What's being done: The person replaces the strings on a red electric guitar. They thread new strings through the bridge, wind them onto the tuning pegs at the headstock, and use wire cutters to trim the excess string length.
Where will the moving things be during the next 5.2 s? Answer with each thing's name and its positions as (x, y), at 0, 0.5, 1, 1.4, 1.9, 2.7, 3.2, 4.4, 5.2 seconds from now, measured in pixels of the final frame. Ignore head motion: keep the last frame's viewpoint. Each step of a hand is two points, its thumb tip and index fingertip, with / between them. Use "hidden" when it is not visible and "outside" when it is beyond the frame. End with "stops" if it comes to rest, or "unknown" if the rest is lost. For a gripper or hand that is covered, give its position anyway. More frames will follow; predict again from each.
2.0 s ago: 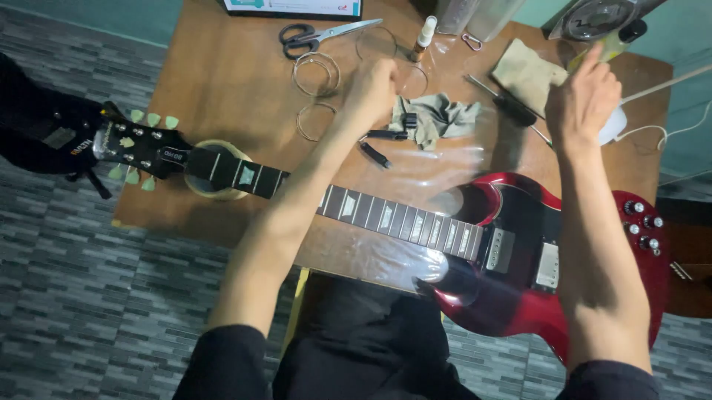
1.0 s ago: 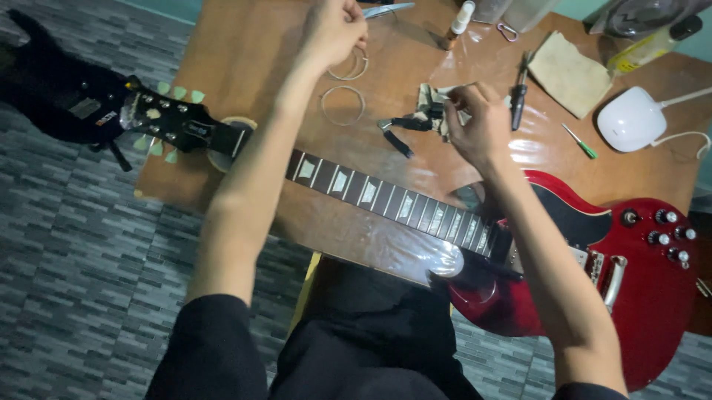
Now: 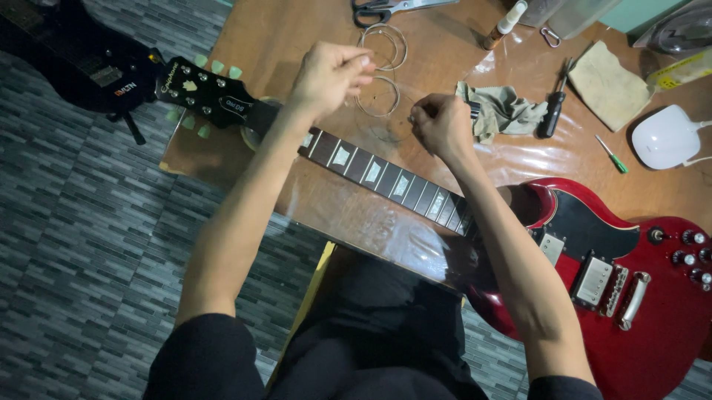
thin guitar string: (407, 109) (429, 186) (428, 245) (467, 245) (471, 250) (501, 288) (478, 299) (468, 287) (470, 287)
thin coiled guitar string: (373, 94) (369, 119) (369, 119) (388, 120) (405, 122) (474, 281) (458, 269) (389, 97) (389, 97)
left hand: (366, 62)/(371, 51) (399, 171)/(420, 143) (414, 287)/(418, 267) (375, 126)/(379, 119) (393, 111)/(373, 118) (451, 273)/(458, 252) (442, 265)/(452, 242) (458, 294)/(473, 290) (471, 282)/(481, 277)
right hand: (419, 111)/(413, 116) (441, 179)/(425, 180) (455, 241)/(440, 236) (496, 242)/(482, 236) (502, 254)/(488, 245) (544, 297)/(536, 276) (513, 296)/(504, 281) (499, 280)/(491, 270) (502, 290)/(490, 278)

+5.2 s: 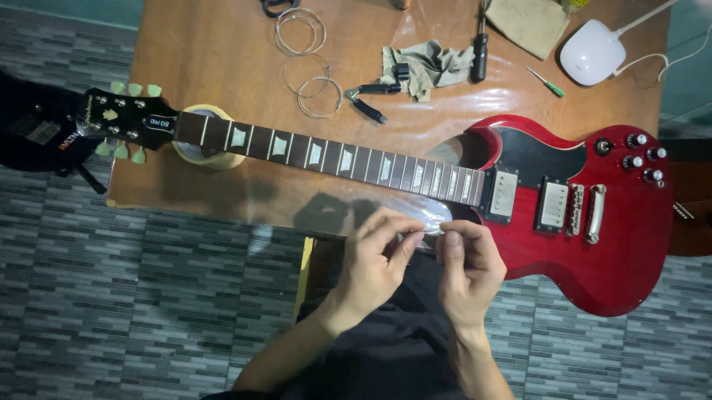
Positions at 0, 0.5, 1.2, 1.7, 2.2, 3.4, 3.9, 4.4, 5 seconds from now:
thin guitar string: (432, 239) (444, 243) (440, 241) (442, 243) (445, 228) (436, 238) (433, 232) (436, 244) (419, 224)
left hand: (420, 230)/(427, 222) (435, 240)/(438, 241) (423, 240)/(442, 248) (435, 252)/(442, 251) (373, 202)/(389, 220) (439, 266)/(442, 251) (423, 228)/(404, 229) (439, 278)/(421, 256) (391, 210)/(377, 237)
right hand: (453, 230)/(440, 222) (466, 239)/(455, 234) (451, 234)/(442, 233) (454, 243)/(448, 238) (512, 231)/(505, 225) (440, 222)/(434, 226) (445, 221)/(442, 217) (449, 219)/(442, 229) (441, 223)/(437, 216)

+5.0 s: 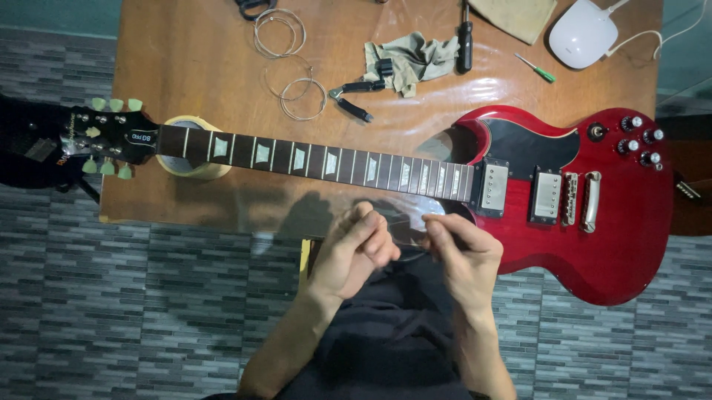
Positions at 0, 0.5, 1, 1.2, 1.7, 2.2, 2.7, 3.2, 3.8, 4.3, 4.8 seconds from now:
thin guitar string: (406, 224) (412, 217) (440, 211) (454, 221) (538, 254) (514, 271) (518, 265) (577, 222) (564, 235) (567, 241) (575, 248)
left hand: (377, 213)/(364, 240) (374, 203)/(383, 203) (335, 188)/(344, 211) (328, 192)/(327, 219) (364, 333)/(351, 292) (520, 290)/(527, 276) (520, 259)/(524, 261) (546, 215)/(553, 208) (522, 226)/(525, 219) stops
right hand: (428, 222)/(424, 216) (447, 223)/(434, 219) (531, 228)/(508, 218) (560, 242)/(528, 232) (555, 252)/(541, 248) (482, 281)/(490, 302) (511, 271)/(506, 266) (614, 210)/(613, 210) (607, 194)/(606, 196) stops

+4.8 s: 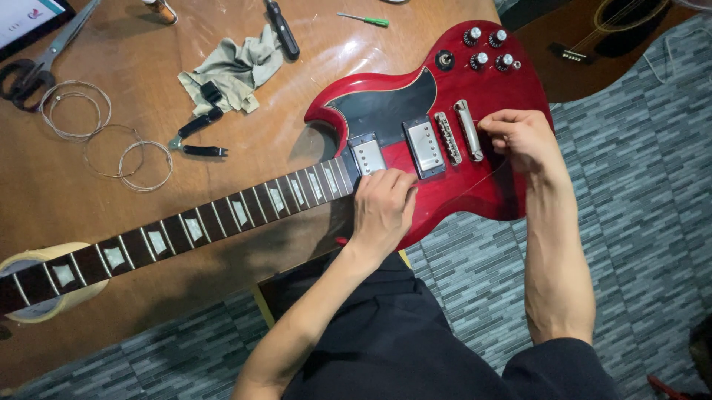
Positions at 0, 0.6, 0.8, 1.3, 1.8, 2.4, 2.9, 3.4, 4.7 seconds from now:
thin guitar string: (473, 187) (480, 184) (472, 124) (476, 122) (345, 166) (331, 168) (187, 213) outside outside
left hand: (413, 190)/(415, 183) (460, 236)/(451, 224) (449, 152)/(447, 142) (447, 139)/(457, 113) (67, 253)/(60, 243) (185, 285)/(199, 281) outside/(16, 271) outside outside
right hand: (481, 122)/(479, 123) (475, 123)/(466, 106) (473, 125)/(473, 110) (489, 137)/(487, 129) (489, 126)/(485, 123) (482, 128)/(479, 116) (435, 153)/(435, 125) outside outside

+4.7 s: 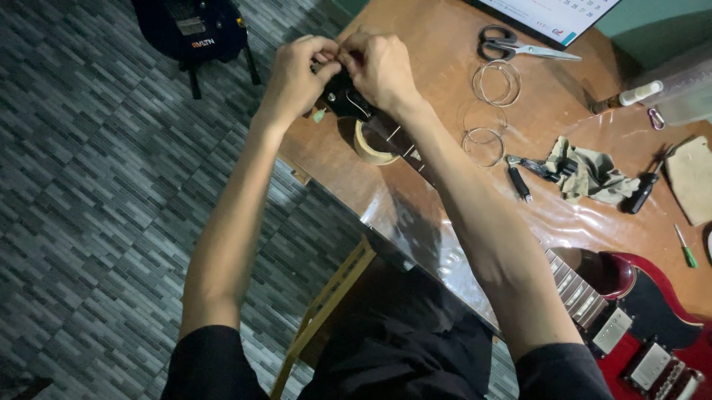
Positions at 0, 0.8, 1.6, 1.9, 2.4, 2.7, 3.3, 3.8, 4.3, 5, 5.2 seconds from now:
thin guitar string: (337, 58) (341, 57) (341, 62) (340, 62) (338, 61) (335, 61) (358, 86) (377, 104) (373, 101) stops
left hand: (341, 64)/(342, 51) (322, 56)/(331, 45) (327, 60)/(335, 59) (328, 64)/(336, 60) (328, 65)/(336, 59) (331, 61)/(327, 62) (321, 52)/(326, 44) (320, 55)/(327, 58) (318, 54)/(325, 56) stops
right hand: (345, 55)/(343, 57) (358, 63)/(355, 66) (363, 63)/(352, 67) (352, 63)/(348, 70) (355, 62)/(350, 67) (340, 66)/(343, 69) (385, 102)/(378, 94) (415, 144)/(412, 130) (418, 136)/(416, 135) (351, 60)/(337, 55) (350, 51)/(339, 60)

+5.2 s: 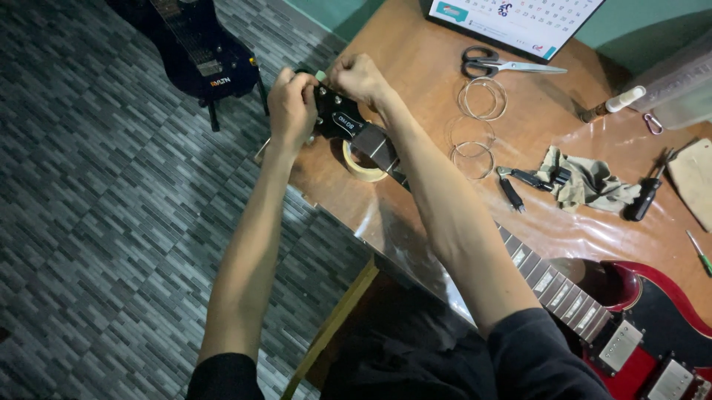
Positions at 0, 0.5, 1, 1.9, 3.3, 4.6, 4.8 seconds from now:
black string winder with cutter: (518, 182) (518, 182) (520, 178) hidden (361, 53) (359, 54) (364, 66)
right hand: (340, 79)/(331, 87) (336, 77)/(331, 73) (508, 176)/(537, 172) (553, 168)/(575, 142) (372, 52)/(373, 28) (370, 49)/(370, 28) (374, 60)/(376, 46)

